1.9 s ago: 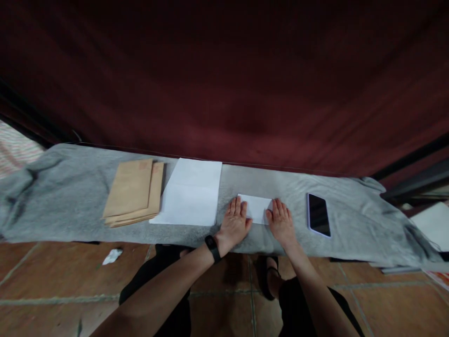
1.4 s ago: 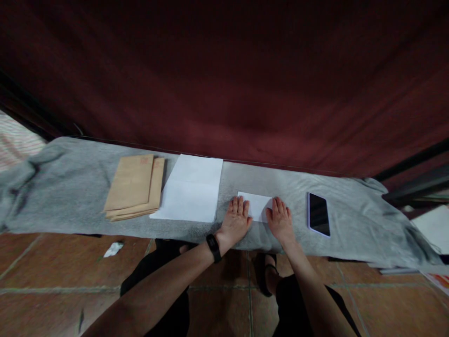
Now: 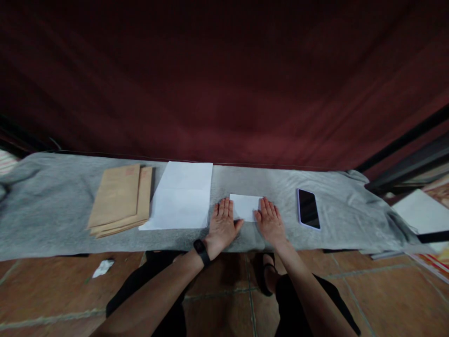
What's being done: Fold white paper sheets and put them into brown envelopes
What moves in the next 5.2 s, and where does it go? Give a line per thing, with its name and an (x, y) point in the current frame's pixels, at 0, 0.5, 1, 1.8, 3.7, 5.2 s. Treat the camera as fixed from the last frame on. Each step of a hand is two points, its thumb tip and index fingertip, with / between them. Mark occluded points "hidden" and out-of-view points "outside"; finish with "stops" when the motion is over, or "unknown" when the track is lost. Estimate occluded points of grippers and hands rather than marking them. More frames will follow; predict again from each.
folded white paper: (246, 209) (245, 207) (244, 208) (240, 194) stops
brown envelope: (116, 195) (116, 195) (116, 195) hidden (229, 191) (229, 211)
left hand: (241, 220)/(231, 202) (242, 221)/(241, 207) (240, 221)/(243, 211) unknown
right hand: (257, 213)/(262, 200) (261, 211)/(265, 203) (264, 209)/(265, 204) (247, 214)/(248, 201) (246, 204)/(243, 203) (248, 211)/(244, 204)

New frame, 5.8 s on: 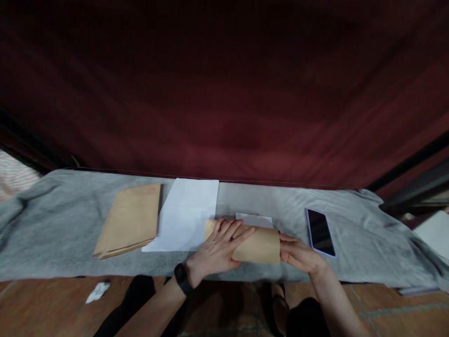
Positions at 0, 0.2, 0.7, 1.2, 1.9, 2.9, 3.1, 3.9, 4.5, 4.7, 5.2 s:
folded white paper: (254, 223) (254, 223) (254, 223) (257, 227) (265, 222) (266, 226) (269, 219) (274, 216) hidden hidden hidden
brown envelope: (243, 242) (245, 247) (240, 242) (212, 221) (207, 222) (220, 225) (226, 227) (229, 227) (247, 209) (253, 202) (246, 206)
left hand: (239, 260)/(252, 230) (239, 265)/(256, 238) (237, 261)/(253, 234) (209, 236)/(216, 205) (204, 238)/(213, 208) (219, 241)/(227, 209) (225, 243)/(234, 211) (229, 244)/(237, 212) (233, 223)/(226, 199) (233, 220)/(224, 209) (249, 228)/(246, 224)
right hand: (273, 246)/(262, 246) (268, 258)/(262, 256) (272, 254)/(266, 251) (262, 232)/(265, 217) (273, 222)/(274, 221) (262, 221)/(259, 226) (256, 222)/(252, 228) (257, 226)/(255, 224) (268, 222)/(266, 220) (269, 225)/(267, 218) (260, 231)/(260, 227)

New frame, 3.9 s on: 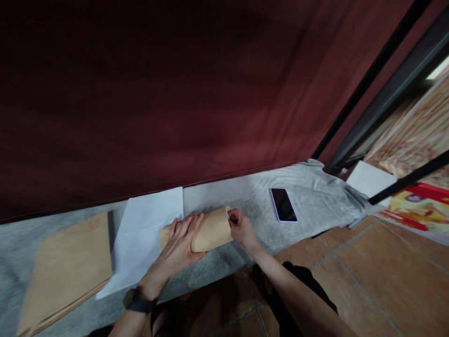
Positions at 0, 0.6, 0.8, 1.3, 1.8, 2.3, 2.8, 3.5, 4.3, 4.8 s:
brown envelope: (199, 233) (212, 210) (217, 200) (212, 206) (218, 219) (217, 222) (216, 223) (217, 224) stops
left hand: (203, 250)/(202, 216) (200, 229)/(186, 207) (200, 225)/(190, 217) (218, 227)/(216, 224) (213, 235)/(212, 231) (222, 225)/(221, 214) (224, 210)/(226, 200) (230, 259)/(232, 241) (229, 269)/(234, 249) (216, 261)/(223, 251)
right hand: (228, 222)/(226, 220) (235, 215)/(234, 213) (236, 218)/(234, 211) (229, 226)/(229, 222) (238, 216)/(234, 210) (222, 237)/(219, 222) (227, 232)/(218, 226) (224, 236)/(218, 226) (213, 218)/(208, 208) (229, 261)/(222, 245)

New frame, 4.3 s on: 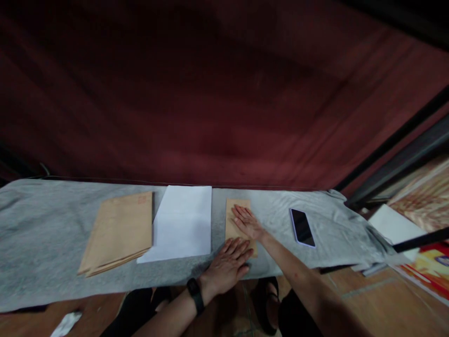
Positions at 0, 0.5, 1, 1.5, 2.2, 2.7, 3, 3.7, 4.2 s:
brown envelope: (240, 227) (240, 228) (241, 225) (241, 228) (240, 226) (241, 226) (247, 212) (246, 226) (244, 226)
left hand: (249, 270)/(255, 253) (238, 259)/(244, 252) (230, 253)/(237, 250) (239, 273)/(239, 252) (231, 268)/(237, 253) (231, 250)/(231, 233) (240, 241)/(234, 221) unknown
right hand: (236, 220)/(232, 210) (248, 263)/(243, 247) (252, 247)/(247, 246) (242, 272)/(239, 253) (242, 271)/(240, 252) (240, 262)/(240, 247) (255, 243)/(252, 238) (254, 252)/(248, 256) (242, 262)/(245, 244)

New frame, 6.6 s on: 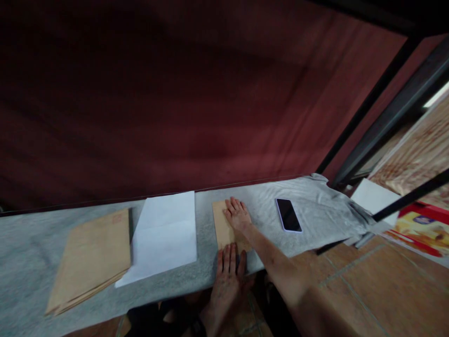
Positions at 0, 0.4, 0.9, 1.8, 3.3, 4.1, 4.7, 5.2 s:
brown envelope: (230, 227) (229, 226) (228, 226) (230, 227) (231, 225) (230, 227) (231, 227) (229, 207)
left hand: (245, 274)/(244, 251) (244, 272)/(244, 251) (244, 271)/(247, 251) (237, 275)/(235, 255) (242, 239)/(243, 225) (250, 282)/(244, 252) (234, 264)/(232, 255) (233, 235)/(234, 235)
right hand: (226, 212)/(227, 202) (215, 224)/(212, 214) (224, 216)/(226, 205) (240, 272)/(237, 248) (250, 251)/(241, 251) (244, 262)/(239, 244) (251, 246)/(247, 239) (250, 229)/(244, 232)

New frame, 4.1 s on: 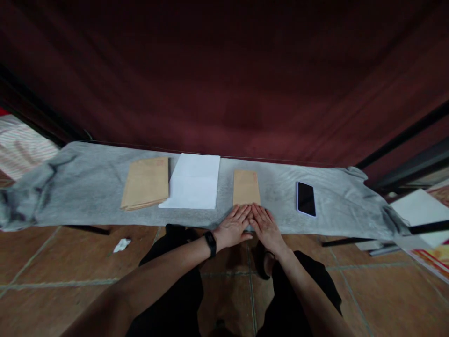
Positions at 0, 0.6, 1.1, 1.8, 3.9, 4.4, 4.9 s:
brown envelope: (246, 192) (248, 192) (250, 174) (261, 187) (282, 186) (282, 187) (281, 192)
left hand: (253, 237)/(254, 215) (244, 220)/(243, 214) (249, 197)/(249, 198) (252, 210)/(263, 204) unknown
right hand: (252, 221)/(251, 207) (262, 212)/(259, 206) (265, 196)/(258, 199) (269, 197)/(261, 198) (278, 208)/(282, 199) (280, 212)/(282, 201) (275, 212)/(280, 201)

